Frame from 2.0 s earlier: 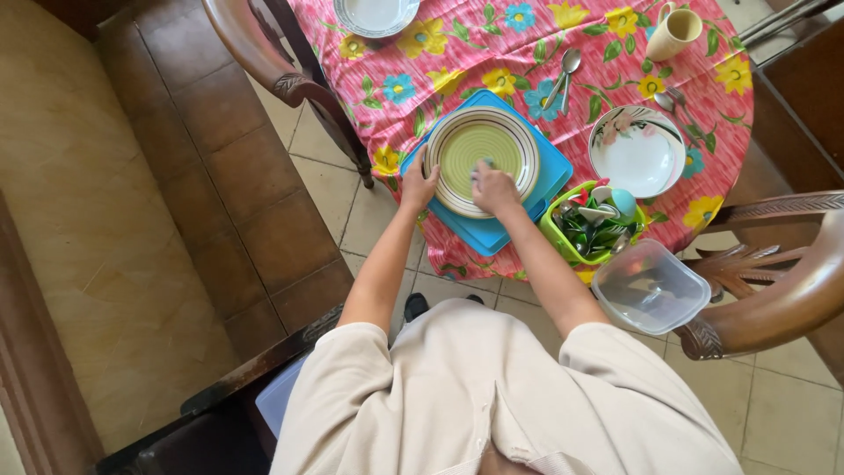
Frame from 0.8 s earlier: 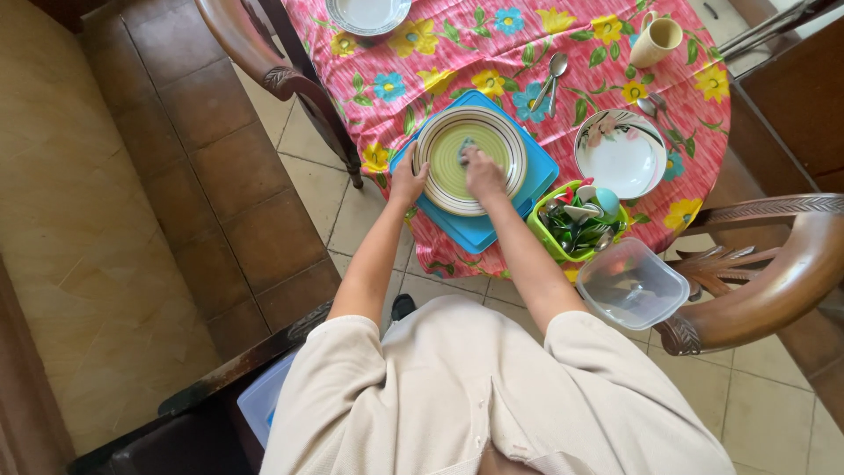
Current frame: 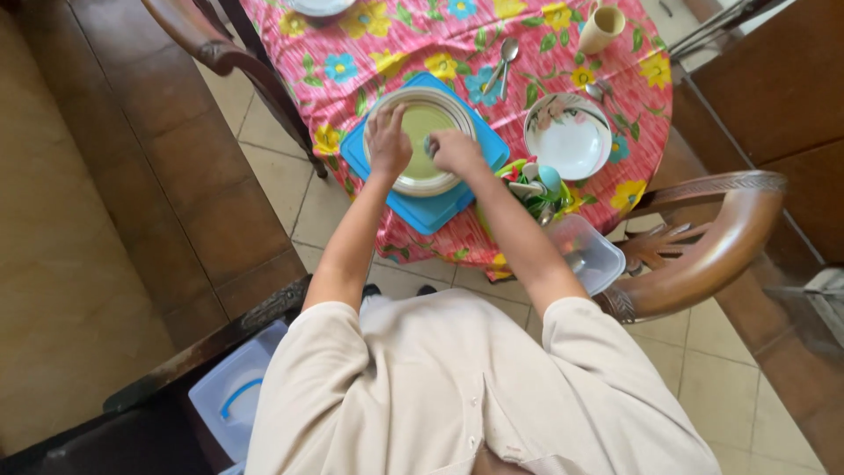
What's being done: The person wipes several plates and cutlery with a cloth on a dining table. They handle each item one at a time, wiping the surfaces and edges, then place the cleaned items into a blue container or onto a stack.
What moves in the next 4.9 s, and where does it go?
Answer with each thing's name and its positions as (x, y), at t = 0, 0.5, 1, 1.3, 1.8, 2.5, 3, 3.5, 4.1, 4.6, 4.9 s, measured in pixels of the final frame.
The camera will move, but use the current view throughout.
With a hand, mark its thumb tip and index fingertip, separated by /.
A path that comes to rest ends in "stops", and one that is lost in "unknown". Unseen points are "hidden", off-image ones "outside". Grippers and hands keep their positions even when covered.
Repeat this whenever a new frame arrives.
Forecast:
grey-green wiping cloth: (433, 146) hidden hidden hidden (526, 83) (567, 94) (569, 139) (543, 186) (560, 188) (560, 179) (552, 177)
metal spoon: (498, 69) (498, 69) (498, 69) (498, 69) (514, 61) (556, 53) (538, 107) (510, 157) (530, 155) hidden hidden
metal spoon: (505, 74) (505, 74) (505, 74) (505, 74) (524, 62) (567, 45) (562, 87) (520, 146) (535, 155) hidden hidden
left hand: (401, 134)/(407, 103) (457, 98)/(476, 87) (499, 81)/(508, 72) (520, 69)/(516, 61) (524, 65)/(522, 68) (559, 66)/(561, 68) (545, 122)/(546, 124) (519, 172)/(520, 171) (535, 177)/(533, 167) (542, 168)/(542, 155) (539, 180)/(538, 173)
right hand: (440, 151)/(431, 153) (504, 105)/(502, 99) (519, 78)/(522, 66) (526, 62)/(535, 52) (525, 59)/(523, 59) (564, 68)/(570, 50) (568, 109)/(575, 112) (533, 172)/(532, 165) (544, 180)/(542, 172) (542, 184)/(540, 162) (546, 174)/(544, 170)

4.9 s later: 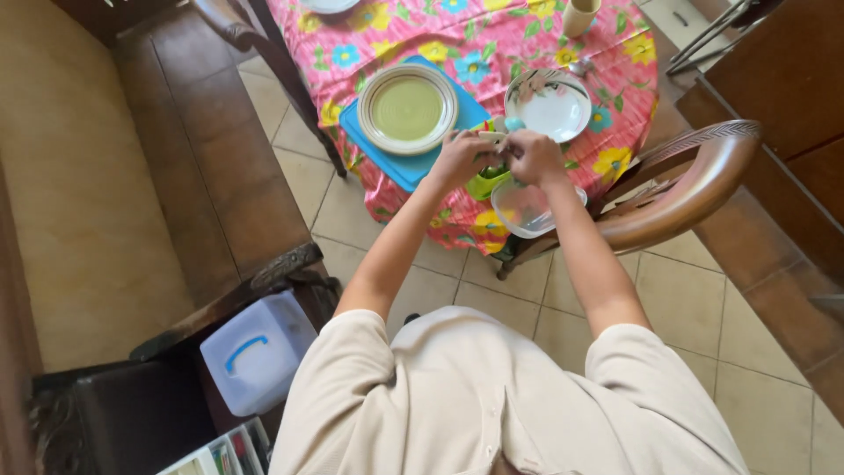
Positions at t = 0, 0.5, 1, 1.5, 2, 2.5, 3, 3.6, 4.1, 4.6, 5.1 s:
grey-green wiping cloth: (509, 157) (522, 164) (515, 155) (509, 146) (502, 137) (487, 114) (504, 107) (486, 137) (482, 143) (478, 149) (477, 135)
metal spoon: hidden hidden hidden hidden hidden (467, 100) (478, 106) (455, 132) (458, 155) (460, 129) (462, 100)
left hand: (497, 161)/(496, 155) (485, 172)/(488, 154) (472, 153)/(478, 150) (469, 163)/(478, 161) (483, 151)/(481, 133) (475, 112)/(475, 98) (478, 114)/(476, 99) (462, 137)/(453, 138) (470, 164)/(466, 140) (464, 153)/(469, 128) (468, 148)/(470, 134)
right hand: (502, 155)/(501, 151) (514, 168)/(500, 146) (489, 167)/(483, 160) (481, 169)/(483, 163) (479, 136)/(482, 130) (494, 100)/(516, 70) (501, 94)/(512, 72) (484, 137)/(467, 133) (477, 155)/(470, 146) (482, 150)/(475, 150) (475, 126)/(472, 123)

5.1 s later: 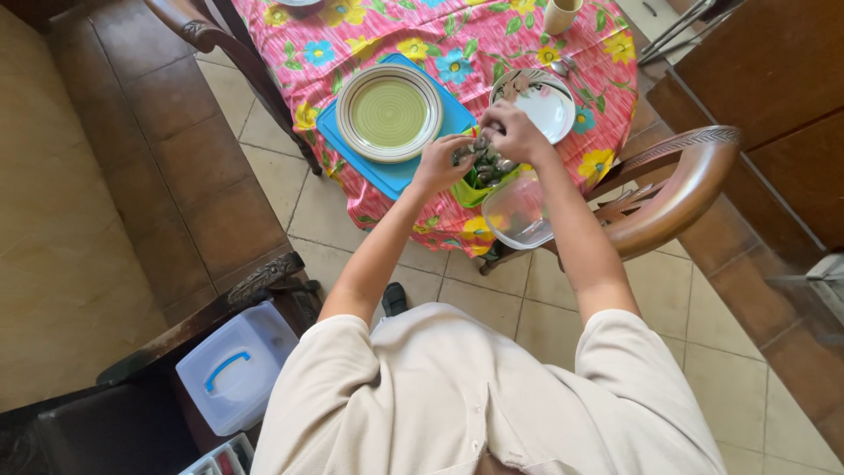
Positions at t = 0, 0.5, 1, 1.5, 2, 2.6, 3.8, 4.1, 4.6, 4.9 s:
grey-green wiping cloth: (485, 142) (471, 90) (387, 101) (380, 110) (404, 97) (456, 90) (602, 114) (591, 102) (618, 95) (587, 107)
metal spoon: (464, 104) (465, 68) (400, 85) (372, 92) (406, 85) (459, 65) (594, 103) (591, 95) (604, 100) (579, 106)
left hand: (475, 156)/(478, 141) (457, 97)/(469, 87) (397, 112)/(404, 105) (359, 127)/(343, 85) (390, 120)/(400, 95) (431, 97)/(446, 64) (587, 132)/(589, 124) (583, 130)/(582, 124) (583, 127)/(589, 130) (560, 141)/(565, 136)
right hand: (483, 133)/(480, 130) (487, 46)/(482, 25) (397, 102)/(406, 69) (375, 95)/(394, 75) (410, 80)/(404, 66) (466, 67)/(469, 65) (619, 86)/(620, 86) (604, 85)/(615, 80) (625, 80)/(641, 58) (596, 96)/(597, 91)

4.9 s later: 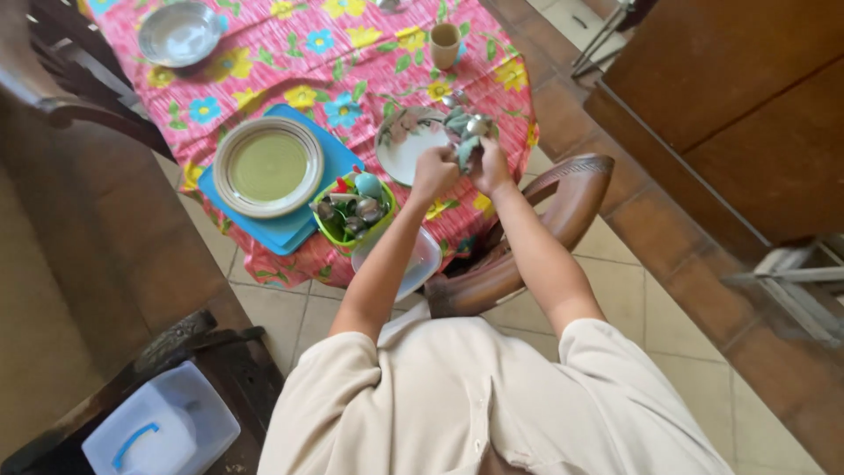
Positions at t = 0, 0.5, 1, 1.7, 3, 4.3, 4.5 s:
grey-green wiping cloth: (466, 139) (496, 130) (473, 142) (456, 145) (378, 124) (283, 154) (280, 160)
metal spoon: (468, 135) (485, 131) (469, 138) hidden hidden (280, 167) (271, 149)
left hand: (453, 171)/(460, 166) (467, 166)/(477, 164) (453, 166)/(459, 160) (451, 172)/(447, 168) (369, 146)/(376, 172) (286, 185)/(288, 186) (272, 178)/(283, 186)
right hand: (472, 127)/(472, 122) (502, 125)/(502, 129) (489, 123)/(508, 105) (455, 142)/(445, 118) (385, 108)/(362, 101) (276, 140)/(296, 147) (276, 152)/(276, 139)

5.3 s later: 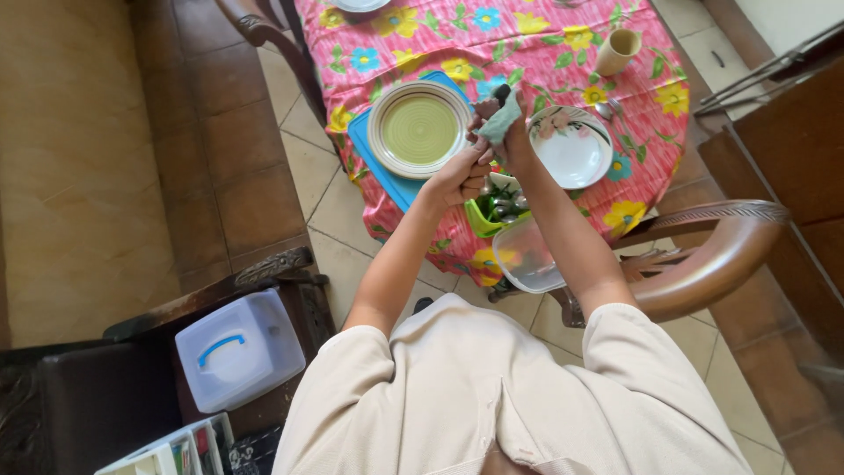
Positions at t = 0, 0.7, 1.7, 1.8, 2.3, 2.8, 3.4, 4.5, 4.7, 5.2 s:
grey-green wiping cloth: (500, 119) (593, 129) (600, 145) (604, 149) (565, 146) (510, 158) (417, 141) (400, 134) (405, 136) (450, 126)
metal spoon: (496, 106) (581, 142) (624, 136) (607, 135) (550, 120) (496, 114) (394, 109) (384, 93) (385, 80) (436, 82)
left hand: (484, 133)/(481, 160) (579, 153)/(569, 157) (581, 161)/(590, 120) (602, 142)/(614, 120) (550, 120)/(549, 127) (508, 126)/(501, 116) (404, 112)/(400, 115) (398, 104)/(395, 101) (396, 84)/(396, 95) (447, 94)/(447, 98)
right hand: (524, 91)/(480, 107) (617, 107)/(601, 118) (613, 138)/(610, 131) (599, 140)/(592, 137) (552, 161)/(562, 153) (512, 127)/(515, 156) (409, 148)/(425, 137) (393, 136)/(400, 135) (405, 113)/(407, 131) (448, 116)/(445, 104)

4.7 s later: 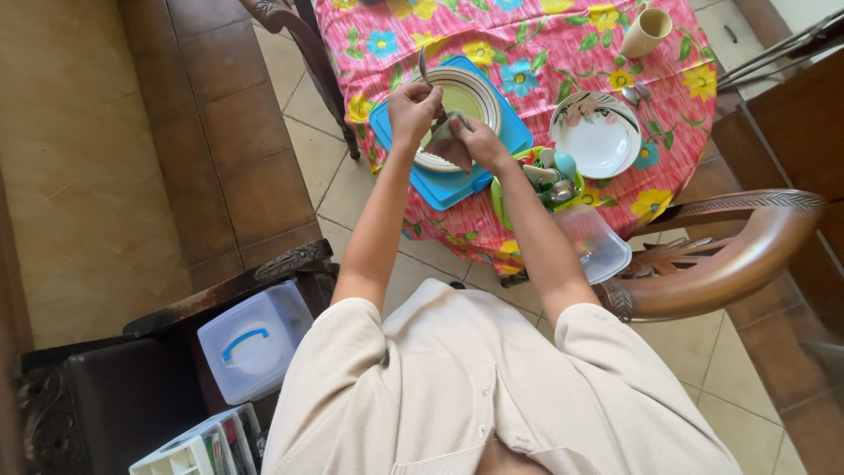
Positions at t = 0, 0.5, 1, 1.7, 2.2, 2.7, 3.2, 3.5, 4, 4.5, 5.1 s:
grey-green wiping cloth: (448, 140) (497, 130) (576, 128) (552, 195) (552, 156) (524, 131) (527, 141) (529, 136) (585, 75) (555, 131) (635, 132)
green plate with striped rim: (452, 117) (452, 117) (452, 117) (452, 117) (452, 117) (465, 128) (471, 133) (472, 129) (512, 58) (536, 89) (605, 127)
metal spoon: (429, 82) (484, 84) (561, 117) hidden hidden hidden hidden hidden hidden hidden hidden
left hand: (441, 87)/(440, 98) (495, 97)/(495, 101) (550, 136)/(557, 106) (532, 191)/(540, 180) (495, 169)/(523, 150) (429, 147)/(413, 124) (429, 141)/(415, 124) (430, 143)/(414, 123) (461, 53)/(464, 55) (492, 92)/(477, 88) (569, 114)/(546, 107)
right hand: (451, 117)/(448, 134) (495, 119)/(492, 107) (563, 133)/(558, 104) (543, 194)/(541, 182) (528, 158)/(527, 140) (515, 147)/(520, 126) (508, 147)/(529, 137) (507, 146)/(527, 133) (571, 74)/(583, 67) (561, 145)/(546, 134) (646, 156)/(623, 116)

